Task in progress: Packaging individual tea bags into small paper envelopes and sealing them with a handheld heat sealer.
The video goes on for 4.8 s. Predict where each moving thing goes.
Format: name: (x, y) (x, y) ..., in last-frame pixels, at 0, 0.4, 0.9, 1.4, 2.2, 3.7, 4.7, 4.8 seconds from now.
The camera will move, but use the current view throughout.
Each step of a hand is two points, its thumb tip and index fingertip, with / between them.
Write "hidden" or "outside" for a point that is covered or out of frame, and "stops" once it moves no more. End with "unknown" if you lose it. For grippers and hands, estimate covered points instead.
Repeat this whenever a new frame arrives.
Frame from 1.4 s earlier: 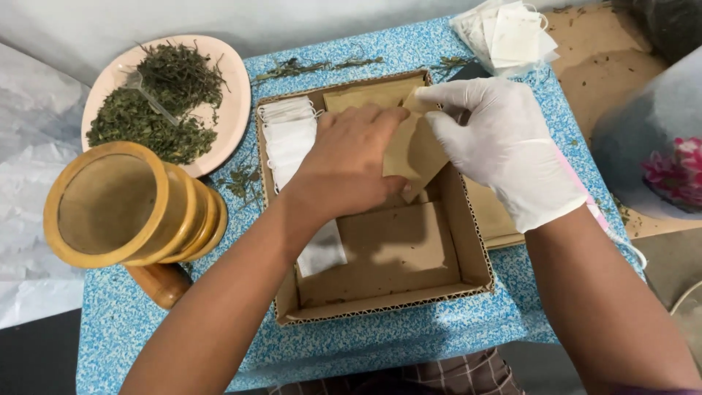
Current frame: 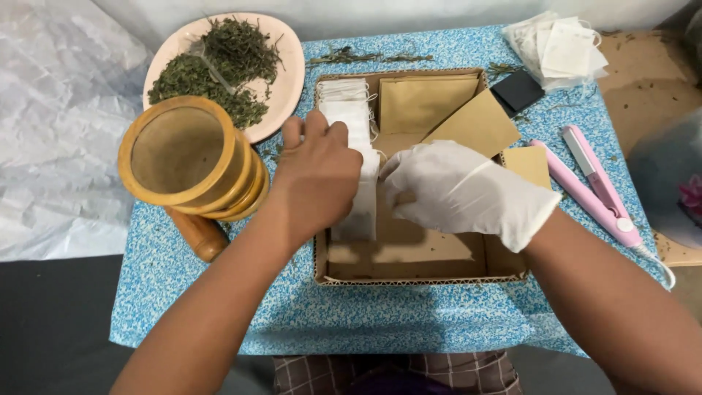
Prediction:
white tea bag: (366, 176) (412, 147) (438, 131) (427, 146) (445, 173) (585, 157) (467, 115) (457, 111)
pink handheld heat sealer: (589, 187) (589, 187) (589, 187) (589, 187) (589, 187) (591, 131) (506, 61) (501, 62)
left hand: (322, 180)/(331, 184) (390, 114)/(379, 141) (428, 134)/(410, 125) (427, 147)/(414, 148) (458, 174)/(442, 145) (580, 144)/(573, 141) (455, 97)/(438, 106) (443, 95)/(433, 103)
right hand: (400, 207)/(392, 215) (439, 136)/(438, 141) (476, 117)/(487, 100) (473, 150)/(481, 107) (468, 157)/(456, 124) (583, 163)/(593, 147) (489, 96)/(502, 36) (479, 96)/(495, 38)

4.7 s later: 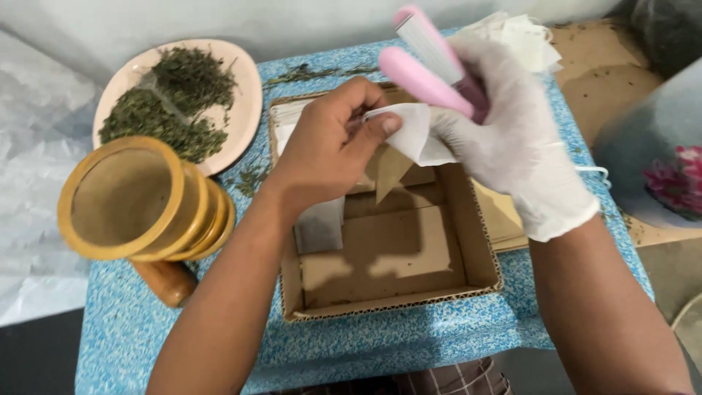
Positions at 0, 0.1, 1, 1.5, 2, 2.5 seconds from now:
white tea bag: (411, 132) (401, 128) (411, 215) (419, 197) (416, 182) (417, 150)
pink handheld heat sealer: (441, 75) (438, 75) (436, 89) (437, 87) (445, 80) (448, 85)
left hand: (395, 116)/(382, 125) (384, 115)/(376, 123) (408, 194)/(401, 205) (421, 178)/(416, 186) (421, 156)/(417, 157) (414, 122)/(407, 136)
right hand: (430, 111)/(434, 49) (421, 111)/(428, 51) (426, 126)/(428, 92) (432, 128)/(423, 88) (438, 121)/(433, 82) (434, 120)/(433, 81)

